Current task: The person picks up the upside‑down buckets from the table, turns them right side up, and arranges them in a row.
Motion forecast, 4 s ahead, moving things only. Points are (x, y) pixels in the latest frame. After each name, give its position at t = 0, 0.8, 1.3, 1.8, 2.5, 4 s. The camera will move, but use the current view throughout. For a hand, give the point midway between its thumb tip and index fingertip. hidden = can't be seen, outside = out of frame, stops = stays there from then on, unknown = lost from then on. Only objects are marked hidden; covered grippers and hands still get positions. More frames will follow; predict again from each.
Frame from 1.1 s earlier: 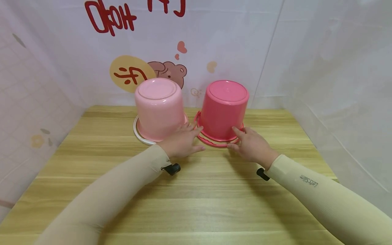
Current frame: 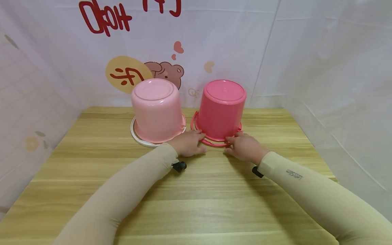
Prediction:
dark pink bucket: (220, 110) (220, 111) (218, 112) (219, 110) (221, 108) (222, 101)
left hand: (207, 143) (208, 143) (206, 146) (207, 142) (206, 137) (207, 123)
right hand: (225, 146) (225, 149) (223, 149) (224, 145) (226, 141) (231, 132)

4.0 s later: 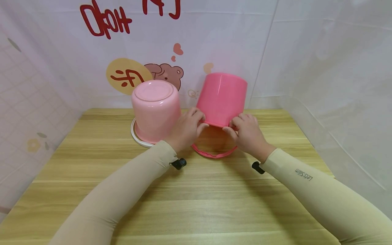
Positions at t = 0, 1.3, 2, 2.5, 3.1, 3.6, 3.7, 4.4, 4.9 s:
dark pink bucket: (221, 101) (220, 105) (219, 118) (219, 122) (219, 123) (219, 123) (219, 123) (218, 119) (219, 117)
left hand: (207, 124) (207, 110) (207, 106) (208, 105) (203, 104) (200, 102) (200, 102) (199, 96) (199, 96)
right hand: (230, 132) (228, 118) (229, 113) (230, 112) (236, 105) (238, 103) (238, 103) (243, 100) (244, 97)

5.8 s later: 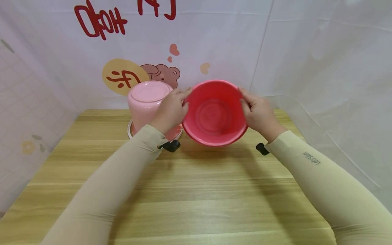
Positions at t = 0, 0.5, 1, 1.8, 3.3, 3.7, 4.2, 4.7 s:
left hand: (193, 94) (190, 94) (188, 96) (194, 107) (198, 104) (198, 102) (199, 99) (199, 98)
right hand: (240, 92) (238, 92) (237, 90) (239, 91) (232, 108) (233, 106) stops

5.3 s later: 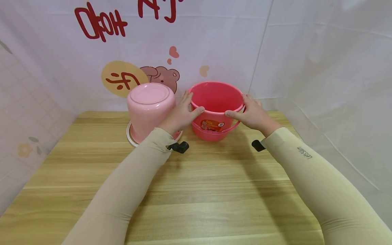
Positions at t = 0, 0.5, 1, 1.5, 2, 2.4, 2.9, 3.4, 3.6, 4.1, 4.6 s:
left hand: (199, 98) (199, 96) (198, 94) (198, 94) (193, 112) (172, 133) (145, 147) (142, 151) stops
right hand: (232, 103) (230, 102) (228, 99) (230, 101) (217, 105) (192, 125) (177, 140) (170, 149) stops

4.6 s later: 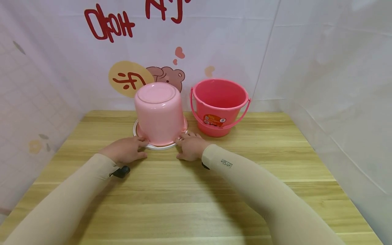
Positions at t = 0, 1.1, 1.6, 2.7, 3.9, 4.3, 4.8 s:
light pink bucket with white handle: (160, 115) (159, 115) (159, 116) (161, 113) (159, 110) (159, 108) (159, 104)
left hand: (148, 149) (148, 150) (149, 150) (148, 143) (142, 138) (141, 134) (139, 128)

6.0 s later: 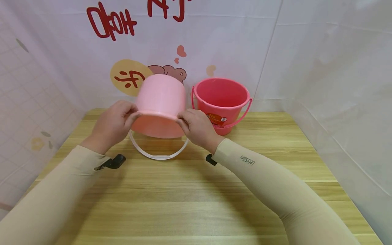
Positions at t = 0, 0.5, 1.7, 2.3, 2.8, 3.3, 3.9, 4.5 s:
light pink bucket with white handle: (160, 107) (160, 111) (157, 123) (157, 123) (157, 123) (155, 121) (156, 119) (158, 116)
left hand: (138, 114) (138, 111) (142, 107) (133, 109) (133, 104) (132, 100) (131, 99) (130, 102)
right hand: (176, 121) (177, 119) (173, 116) (174, 112) (177, 109) (179, 108) (182, 103) (185, 101)

